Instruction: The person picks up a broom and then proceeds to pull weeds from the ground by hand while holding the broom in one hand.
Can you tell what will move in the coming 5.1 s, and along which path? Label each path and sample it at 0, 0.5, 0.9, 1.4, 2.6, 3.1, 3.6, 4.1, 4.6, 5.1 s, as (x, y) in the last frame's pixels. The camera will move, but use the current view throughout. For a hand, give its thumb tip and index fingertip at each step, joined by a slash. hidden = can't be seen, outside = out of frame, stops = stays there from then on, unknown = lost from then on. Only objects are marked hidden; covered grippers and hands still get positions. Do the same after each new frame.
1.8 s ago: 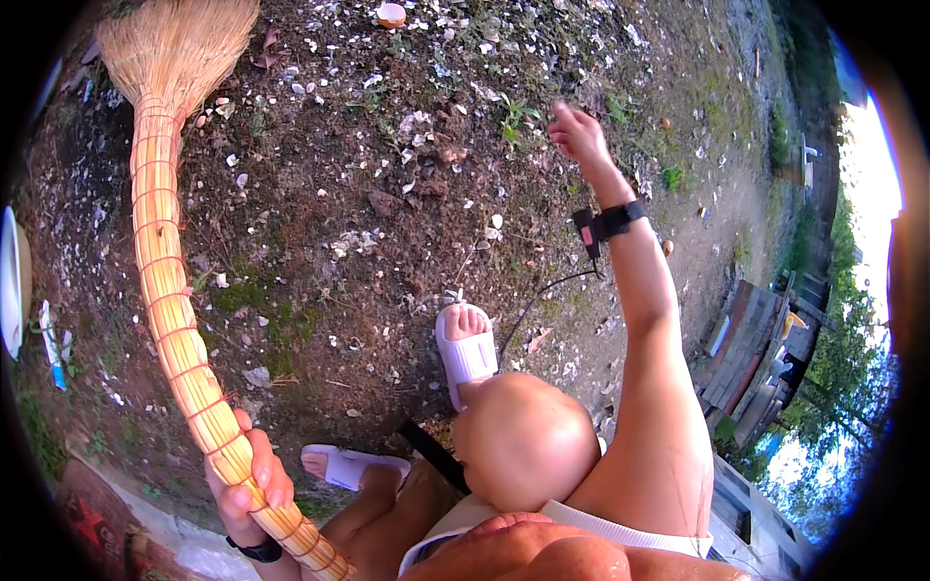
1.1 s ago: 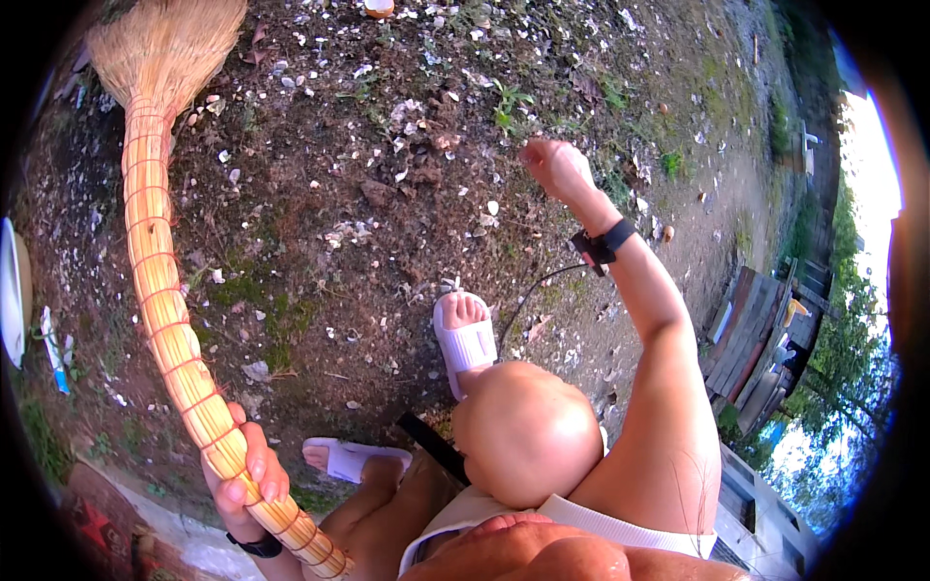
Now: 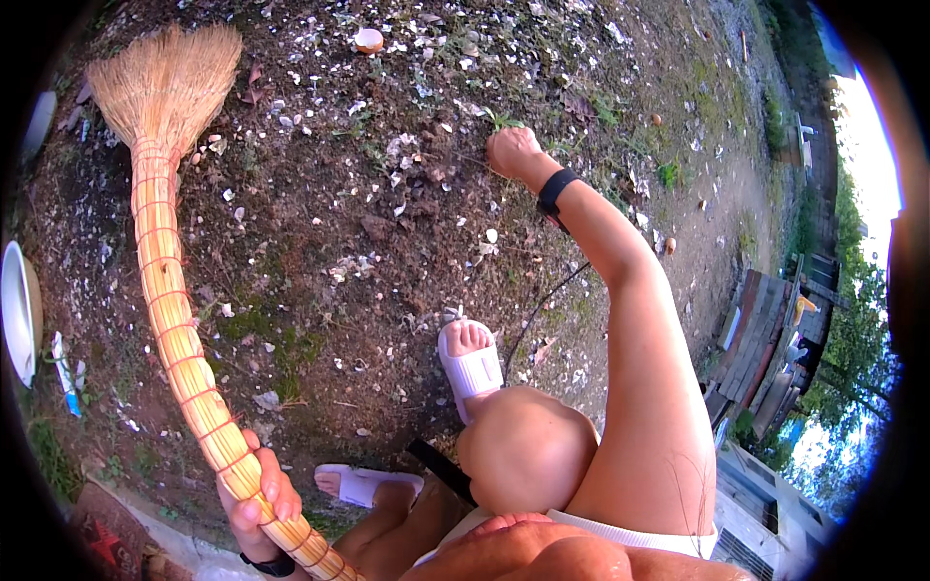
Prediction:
straw broom: (160, 259) (161, 250) (158, 257) (161, 250) (161, 252) (160, 248) (160, 234) stops
small leafy green weed: (504, 123) (497, 126) (491, 127) (502, 155) (612, 112) stops
right hand: (497, 151)/(503, 155) (488, 115)/(497, 114) (489, 133)/(497, 132) (495, 169)/(509, 171) (491, 116)/(513, 120) (571, 119)/(572, 117) (490, 86)/(493, 85) (423, 113)/(431, 117) (431, 78)/(436, 75) (430, 84)/(432, 85)

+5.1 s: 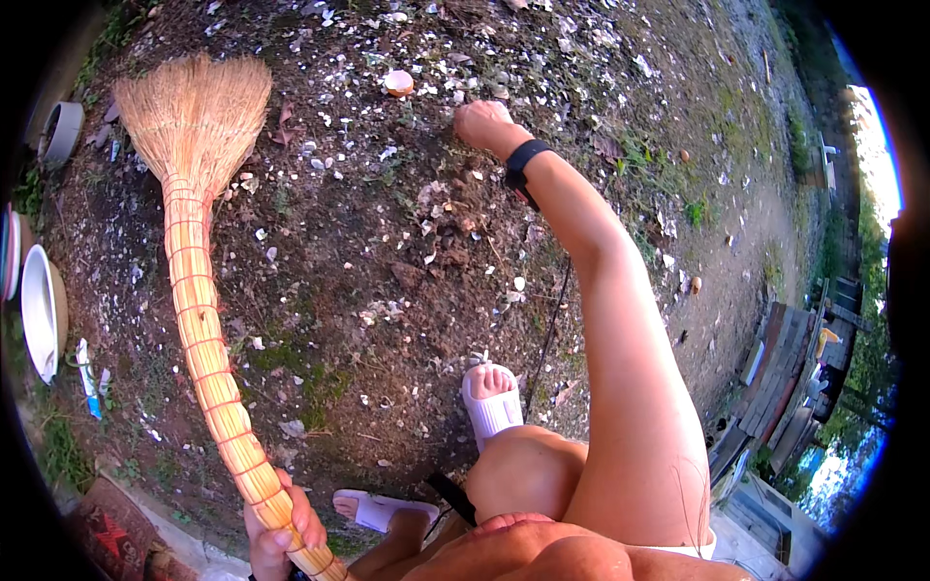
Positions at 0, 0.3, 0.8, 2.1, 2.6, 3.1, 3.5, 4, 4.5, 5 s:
straw broom: (192, 282) (188, 277) (185, 271) (180, 272) (181, 269) (174, 275) (180, 271) (180, 276) (183, 310) (187, 316)
left hand: (283, 531)/(278, 474) (281, 534)/(276, 477) (278, 539)/(273, 481) (259, 531)/(257, 476) (258, 532)/(257, 477) (258, 539)/(256, 481) (255, 534)/(254, 478) (257, 534)/(258, 480) (262, 538)/(265, 486) (263, 535)/(268, 482)
right hand: (455, 129)/(457, 129) (446, 96)/(444, 87) (464, 94)/(468, 97) (526, 130)/(539, 131) (541, 120)/(554, 121) (521, 121)/(521, 127) (547, 148)/(564, 141) (567, 116)/(579, 119) (502, 130)/(507, 145) (392, 150)/(410, 155)

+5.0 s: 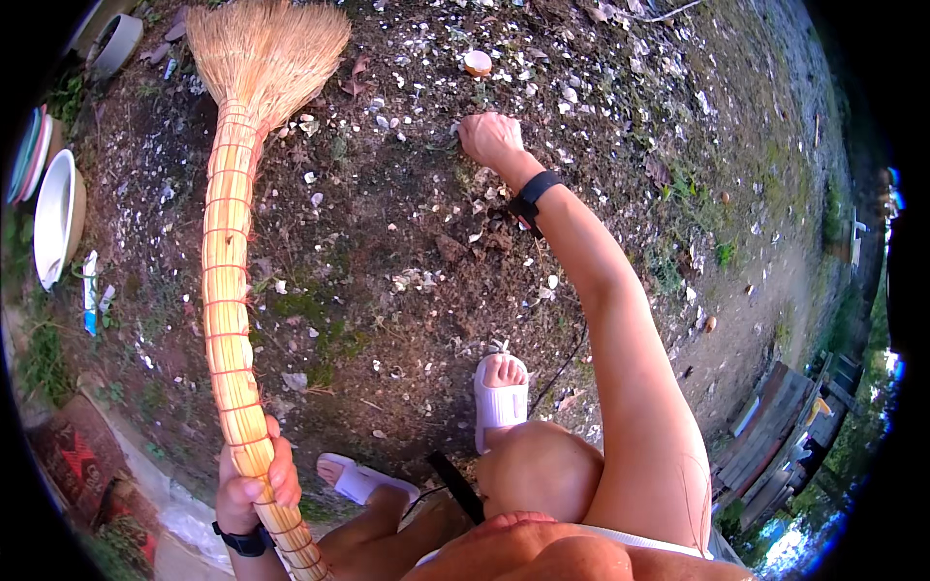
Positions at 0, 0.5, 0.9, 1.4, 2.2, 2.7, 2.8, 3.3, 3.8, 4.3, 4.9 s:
straw broom: (225, 235) (227, 221) (226, 219) (223, 220) (209, 245) (188, 310) (186, 309) (183, 330) (172, 401) (180, 454) (213, 471)
left hand: (254, 483)/(270, 428) (252, 487)/(267, 431) (253, 488)/(268, 432) (256, 491)/(270, 437) (231, 492)/(254, 436) (206, 481)/(236, 429) (202, 479)/(232, 427) (198, 501)/(225, 448) (193, 535)/(222, 485) (196, 536)/(222, 492) (253, 537)/(274, 498)
right hand: (460, 126)/(475, 134) (467, 91)/(486, 98) (528, 85)/(550, 71) (495, 56)/(501, 54) (381, 133)/(387, 120) (395, 179)/(399, 171) (523, 154)/(526, 142) (454, 146)/(456, 135) (449, 179)/(445, 155) (264, 278)/(269, 268) (387, 334)/(390, 316)

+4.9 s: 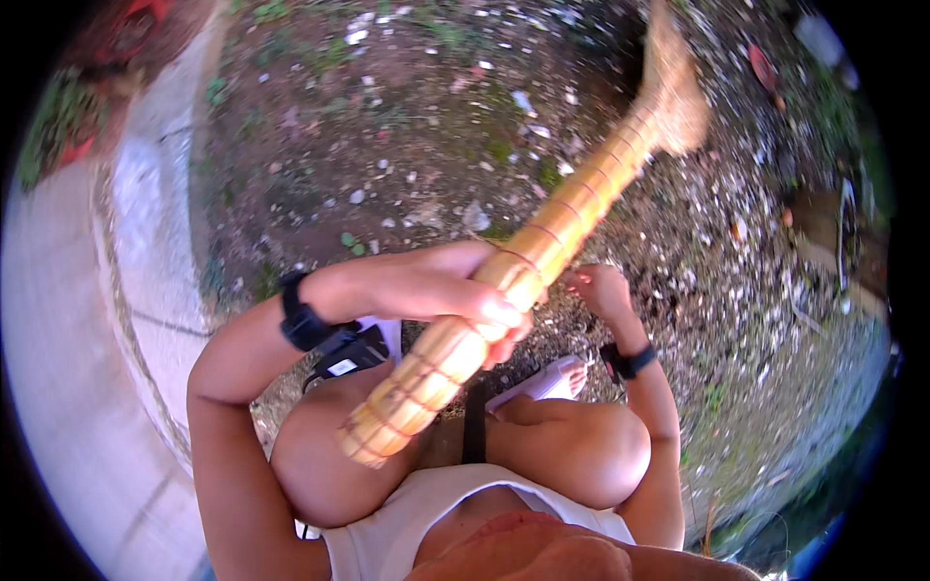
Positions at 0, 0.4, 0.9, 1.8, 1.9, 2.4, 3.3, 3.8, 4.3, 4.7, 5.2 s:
straw broom: (567, 221) (548, 237) (576, 194) (540, 174) (532, 178) (527, 175) (531, 162) (531, 171) (529, 169) (531, 176) (527, 169)
bunch of green weeds: hidden (191, 179) (191, 179) (191, 179) (191, 179) (191, 179) (191, 192) (206, 188) (214, 184) (217, 177) (222, 168)
left hand: (516, 321)/(540, 304) (507, 322)/(504, 336) (248, 159)/(233, 153) (233, 149)/(240, 154) (212, 200)/(214, 204) (211, 197)/(209, 198) (200, 178)/(202, 179) (224, 188)/(211, 193) (226, 178)/(218, 179) (231, 170)/(228, 173) (242, 167)/(228, 162)
right hand: (571, 279)/(577, 271) (579, 213)/(547, 227) (589, 134)/(566, 154) (556, 126)/(535, 139) (549, 130)/(528, 141) (547, 125)/(524, 136) (551, 123)/(527, 132) (553, 122)/(529, 132) (553, 119)/(525, 128) (554, 122)/(526, 130) (551, 113)/(532, 127)

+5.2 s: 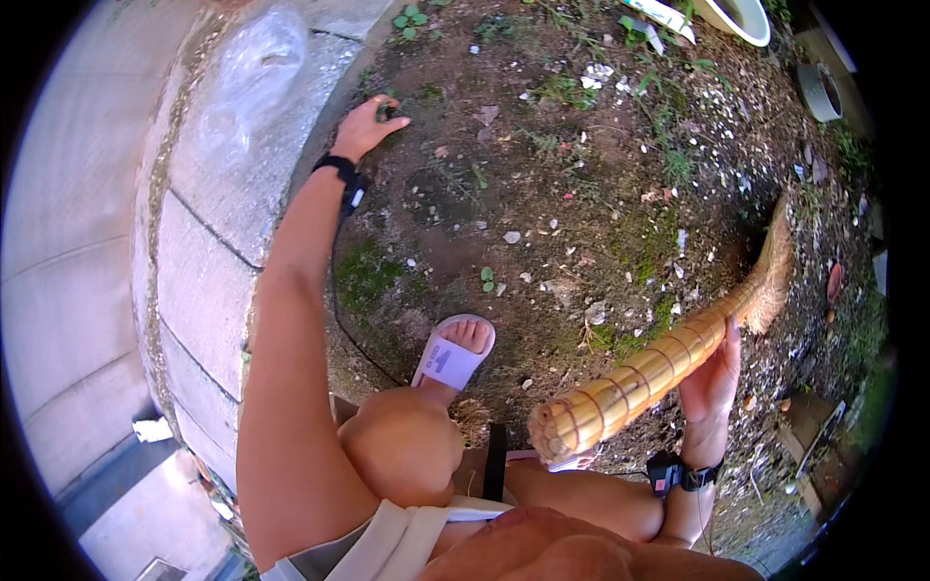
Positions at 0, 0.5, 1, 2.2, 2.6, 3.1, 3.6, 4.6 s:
bunch of green weeds: (388, 112) (361, 159) (360, 157) (467, 171) (479, 167) (561, 136) (556, 135) (579, 180)
left hand: (405, 123)/(387, 104) (367, 168)/(370, 150) (382, 162)/(379, 159) (466, 183)/(468, 157) (471, 178)/(464, 169) (544, 148)/(539, 134) (552, 157)/(534, 146) (555, 183)/(544, 173)

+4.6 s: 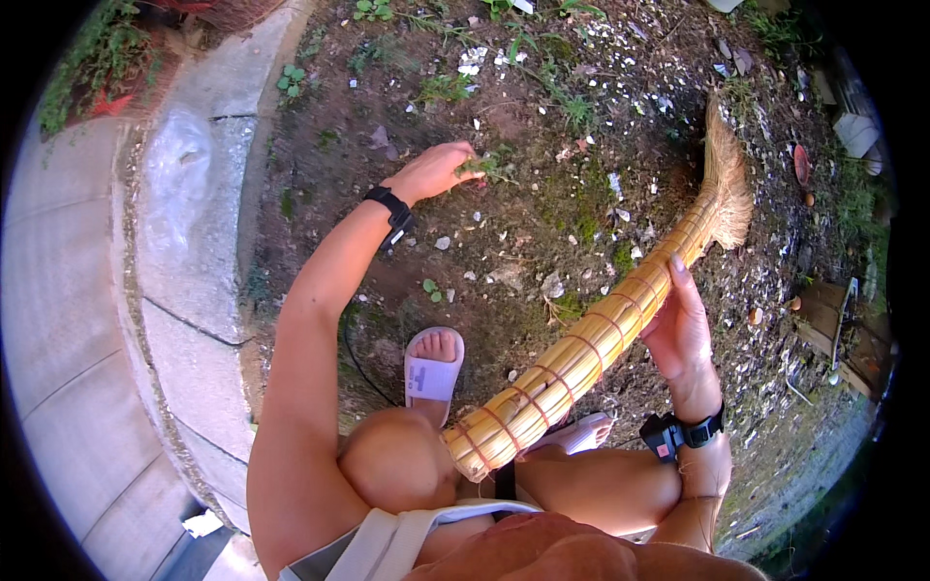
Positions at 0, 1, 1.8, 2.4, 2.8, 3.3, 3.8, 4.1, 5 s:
straw broom: (644, 290) (644, 273) (652, 266) (652, 261) (671, 270) (657, 271) (657, 264) (673, 281) (669, 283)
bunch of green weeds: (484, 166) (426, 95) (403, 52) (503, 81) (586, 121) (539, 167) (571, 264) (513, 88) (406, 43)
left hand: (470, 177)/(458, 171) (413, 113)/(410, 101) (384, 59)/(381, 42) (493, 94)/(487, 78) (559, 110)/(569, 103) (534, 141)/(529, 138) (544, 247)/(557, 250) (474, 88)/(480, 81) (399, 57)/(380, 63)
right hand: (680, 257)/(645, 257) (667, 253)/(637, 259) (652, 269)/(631, 275) (648, 269)/(623, 273) (662, 290)/(632, 292) (653, 279)/(627, 282) (668, 269)/(637, 273) (676, 294)/(648, 294) (670, 292)/(644, 291)

